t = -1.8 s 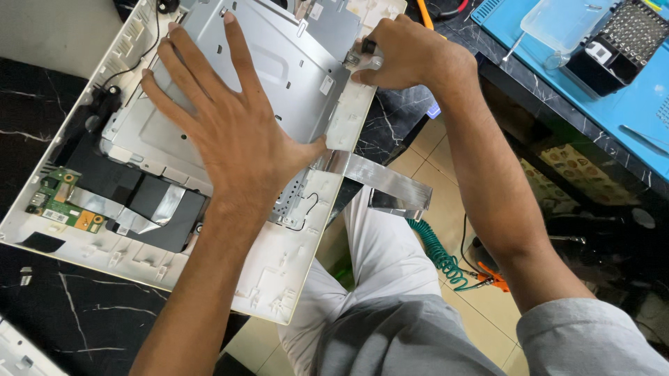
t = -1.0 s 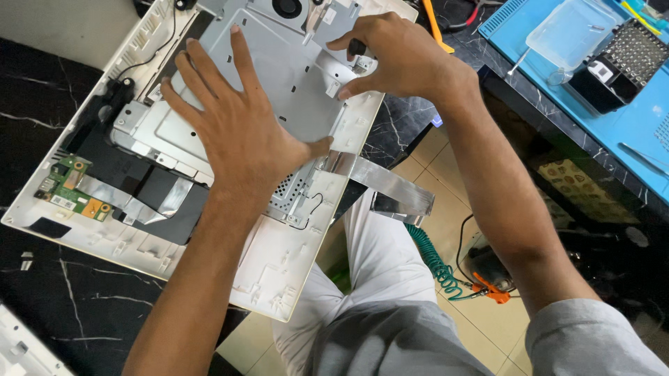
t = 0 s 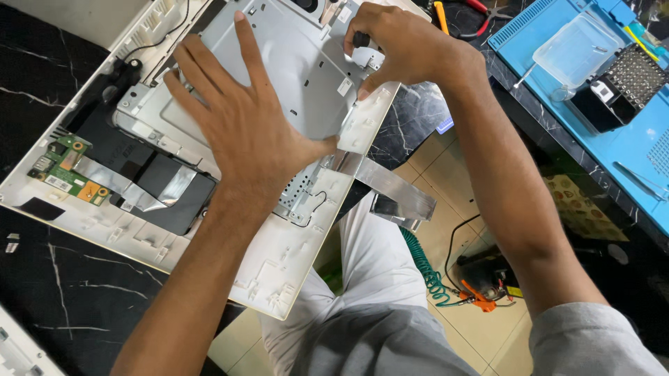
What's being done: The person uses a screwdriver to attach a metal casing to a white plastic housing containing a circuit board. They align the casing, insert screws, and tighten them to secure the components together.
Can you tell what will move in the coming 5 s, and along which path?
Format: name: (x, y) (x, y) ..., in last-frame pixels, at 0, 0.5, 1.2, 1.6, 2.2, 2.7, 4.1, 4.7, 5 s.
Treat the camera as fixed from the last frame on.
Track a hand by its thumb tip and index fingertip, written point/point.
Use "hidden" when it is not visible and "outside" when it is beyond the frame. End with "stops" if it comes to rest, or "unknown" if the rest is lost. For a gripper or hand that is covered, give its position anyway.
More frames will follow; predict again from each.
silver metal shield plate: (261, 104) (262, 97) (263, 89) (261, 91) (260, 90) (262, 89) (260, 102) (254, 105) (255, 104)
black and silver screwdriver: (363, 44) (364, 39) (361, 43) (358, 37) (355, 31) (357, 30) (360, 29) (360, 27) (366, 29)
left hand: (353, 132)/(237, 16) (343, 136)/(237, 10) (336, 131)/outside (334, 132)/(243, 2) (333, 131)/(247, 3) (335, 132)/(245, 4) (334, 131)/(233, 19) (341, 133)/(229, 19) (332, 140)/(231, 12)
right hand: (362, 102)/(351, 55) (363, 88)/(360, 63) (359, 81)/(350, 51) (360, 87)/(362, 58) (357, 82)/(361, 56) (358, 81)/(360, 56) (362, 82)/(365, 59) (357, 81)/(359, 60) (355, 78)/(357, 59)

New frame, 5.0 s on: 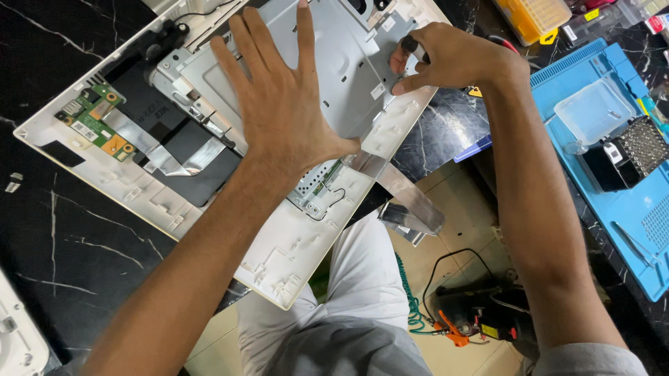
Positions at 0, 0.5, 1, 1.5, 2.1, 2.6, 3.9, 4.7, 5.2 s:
silver metal shield plate: (295, 96) (296, 100) (295, 96) (326, 87) (333, 94) (328, 102) (380, 71) (359, 89) (369, 68)
white plastic housing with circuit board: (254, 108) (254, 108) (255, 109) (287, 105) (314, 105) (319, 115) (326, 110) stops
black and silver screwdriver: (415, 48) (425, 56) (446, 95) (439, 75) (416, 65) (403, 64) (490, 85) (460, 109) (471, 105)
left hand: (362, 146)/(300, 3) (325, 162)/(264, 27) (271, 201)/(248, 45) (335, 194)/(276, 68) (347, 180)/(286, 90) (347, 164)/(256, 70) (298, 70)/(292, 39) (334, 187)/(300, 86) (322, 172)/(280, 29)
right hand: (394, 92)/(398, 74) (395, 91)/(396, 73) (409, 105)/(441, 88) (428, 84)/(444, 95) (381, 69)/(403, 52) (362, 70)/(411, 91) (445, 54)/(465, 73) (411, 86)/(428, 80) (429, 70)/(443, 73)

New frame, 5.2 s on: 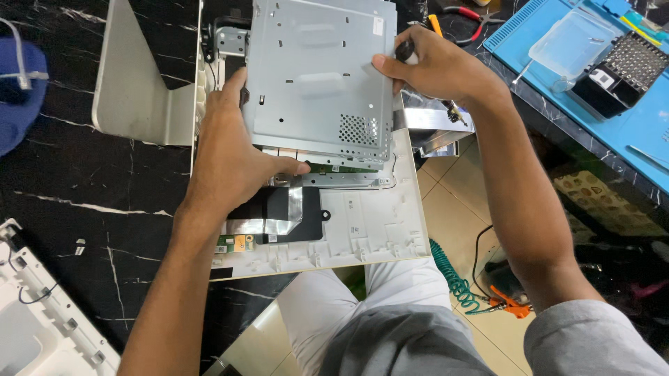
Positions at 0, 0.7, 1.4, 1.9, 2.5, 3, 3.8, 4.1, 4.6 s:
silver metal shield plate: (322, 75) outside (349, 18) (398, 97) (360, 91) (333, 109) (324, 101) (322, 99) (323, 94)
black and silver screwdriver: (425, 78) (476, 63) (546, 82) (495, 88) (461, 109) (430, 116) (420, 112) (417, 113) (416, 107)
left hand: (308, 174)/(239, 68) (325, 3)/(331, 12) outside outside/(343, 25) (321, 100)/(298, 88) (298, 122)/(266, 111) (274, 112)/(266, 104) (282, 119)/(256, 88) (261, 120)/(252, 83)
right hand: (375, 60)/(393, 58) outside/(490, 18) (575, 5)/(489, 29) (456, 80)/(454, 73) (420, 92)/(429, 94) (385, 108)/(409, 103) (376, 101)/(394, 95) (375, 104)/(388, 96) (378, 99)/(391, 91)

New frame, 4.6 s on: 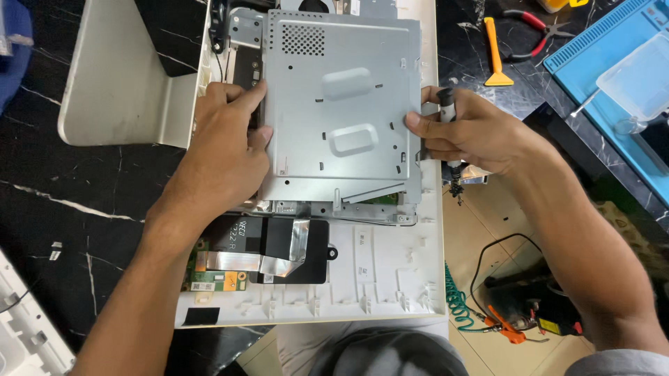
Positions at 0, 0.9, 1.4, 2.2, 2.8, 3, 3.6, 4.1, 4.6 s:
silver metal shield plate: (343, 109) (340, 105) (336, 105) (335, 108) (333, 117) (334, 116) (346, 114) (382, 201) (319, 13)
black and silver screwdriver: (452, 138) (447, 132) (444, 132) (443, 138) (436, 148) (435, 149) (450, 145) (541, 151) (586, 102)
left hand: (265, 133)/(260, 84) (261, 136)/(258, 86) (269, 150)/(264, 88) (270, 160)/(258, 77) (268, 159)/(260, 83) (270, 157)/(262, 81) (290, 155)/(253, 73) (376, 74)/(314, 116) (188, 2)/(207, 86)
right hand: (408, 122)/(424, 113) (404, 118)/(426, 115) (402, 116)/(422, 121) (398, 125)/(418, 127) (387, 137)/(411, 141) (386, 137)/(404, 139) (405, 120)/(429, 117) (491, 157)/(452, 143) (654, 13)/(509, 33)

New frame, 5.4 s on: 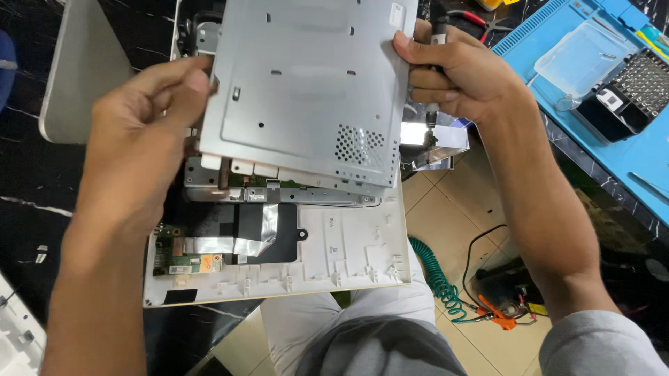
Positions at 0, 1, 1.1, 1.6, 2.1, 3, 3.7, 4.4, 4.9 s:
silver metal shield plate: (311, 78) (301, 97) (300, 101) (298, 110) (293, 110) (331, 109) (320, 101) (300, 112) (299, 114)
black and silver screwdriver: (435, 73) (412, 102) (409, 102) (404, 109) (400, 111) (420, 99) (411, 108) (396, 116) (389, 115)
left hand: (203, 78)/(208, 59) (236, 129)/(226, 88) (234, 134)/(228, 96) (221, 135)/(230, 108) (193, 120)/(208, 74) (206, 133)/(226, 99) (226, 150)/(231, 110) (270, 164)/(240, 96) (280, 201)/(250, 89)
right hand: (397, 43)/(415, 49) (365, 100)/(353, 63) (362, 101)/(350, 68) (357, 107)/(353, 85) (354, 107)/(349, 79) (391, 94)/(387, 87) (382, 89)/(383, 84) (357, 104)/(364, 86) (343, 109)/(365, 114)

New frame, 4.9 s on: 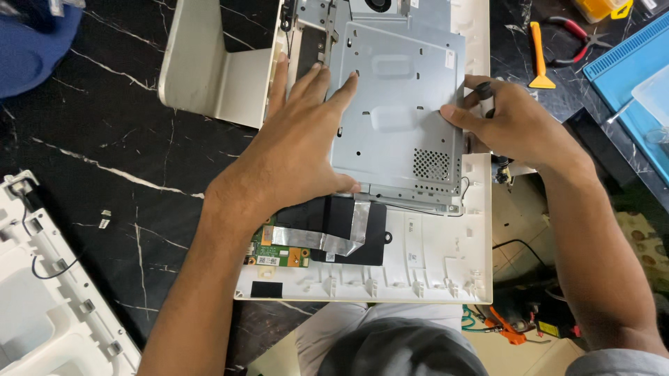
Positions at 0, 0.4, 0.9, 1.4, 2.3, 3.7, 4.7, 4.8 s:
silver metal shield plate: (395, 110) (401, 101) (393, 100) (404, 110) (377, 104) (392, 105) (386, 115) (386, 125)
black and silver screwdriver: (493, 125) (502, 121) (471, 102) (503, 70) (476, 44) (484, 51) (496, 45) (488, 58)
left hand: (358, 199)/(354, 74) (388, 182)/(376, 42) (386, 135)/(382, 45) (378, 136)/(362, 61) (338, 131)/(326, 58) (395, 118)/(367, 41) (363, 108)/(331, 57) (369, 119)/(340, 70)
right hand: (444, 111)/(460, 118) (451, 104)/(454, 121) (447, 99)/(442, 98) (480, 78)/(479, 65) (439, 74)/(464, 55) (454, 61)/(458, 56) (463, 64)/(473, 57) (460, 72)/(462, 71)

